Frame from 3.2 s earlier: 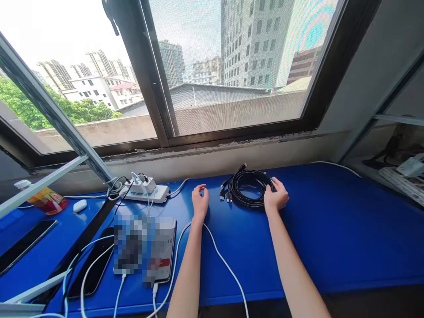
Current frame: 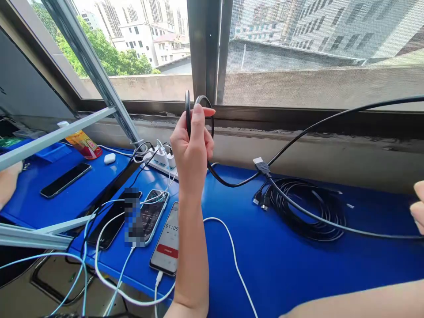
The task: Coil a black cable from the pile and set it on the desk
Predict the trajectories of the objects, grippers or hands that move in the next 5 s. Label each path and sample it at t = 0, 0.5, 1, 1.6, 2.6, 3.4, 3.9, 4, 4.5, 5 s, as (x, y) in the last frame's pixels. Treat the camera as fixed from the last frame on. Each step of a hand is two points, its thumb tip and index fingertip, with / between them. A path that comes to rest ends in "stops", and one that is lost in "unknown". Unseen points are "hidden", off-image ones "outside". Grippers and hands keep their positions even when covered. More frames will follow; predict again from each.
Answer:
black HDMI cable: (273, 161) (293, 149) (277, 145) (292, 155) (308, 125) (374, 122) (292, 151) (304, 153) (301, 166) (320, 142)
left hand: (193, 105)/(219, 113) (176, 99)/(195, 121) (155, 88)/(177, 119) (245, 86)/(238, 125) (283, 94)/(289, 132) (278, 117)/(269, 125) (262, 107)/(226, 155) (266, 105)/(231, 157) (258, 137)/(252, 161) (294, 146)/(295, 162)

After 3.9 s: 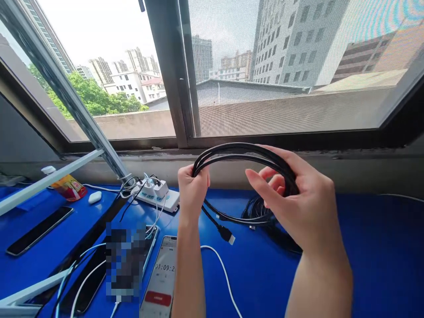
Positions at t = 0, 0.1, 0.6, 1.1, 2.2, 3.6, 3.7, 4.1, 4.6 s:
black HDMI cable: (244, 181) (249, 183) (257, 190) (255, 175) (253, 176) (264, 186) (263, 186) (257, 182) (254, 180)
left hand: (217, 151)/(200, 188) (220, 150)/(204, 188) (227, 167)/(227, 187) (252, 173)/(257, 185) (212, 149)/(224, 177) (237, 161)/(249, 153) (248, 167)/(252, 156) (247, 167)/(256, 170) (241, 163)/(246, 166)
right hand: (247, 170)/(254, 150) (244, 172)/(255, 145) (263, 160)/(260, 147) (286, 184)/(304, 150) (275, 151)/(269, 142) (276, 155)/(279, 149) (276, 153)/(282, 150) (266, 160)/(270, 154) (262, 152)/(263, 160)

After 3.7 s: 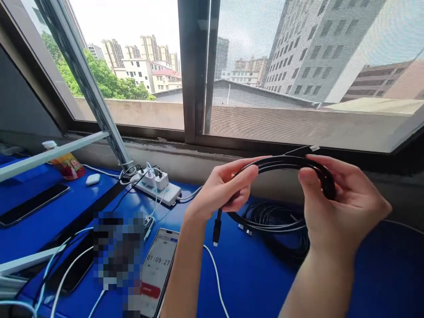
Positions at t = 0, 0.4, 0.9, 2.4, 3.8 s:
black HDMI cable: (277, 193) (270, 187) (266, 185) (232, 192) (221, 215)
left hand: (267, 170)/(267, 160) (263, 171)/(270, 176) (256, 166)/(260, 170) (211, 194)/(212, 200) (199, 207)/(205, 201)
right hand: (297, 160)/(302, 158) (285, 166)/(286, 161) (281, 158)/(278, 166) (244, 173)/(250, 169) (233, 215)/(232, 207)

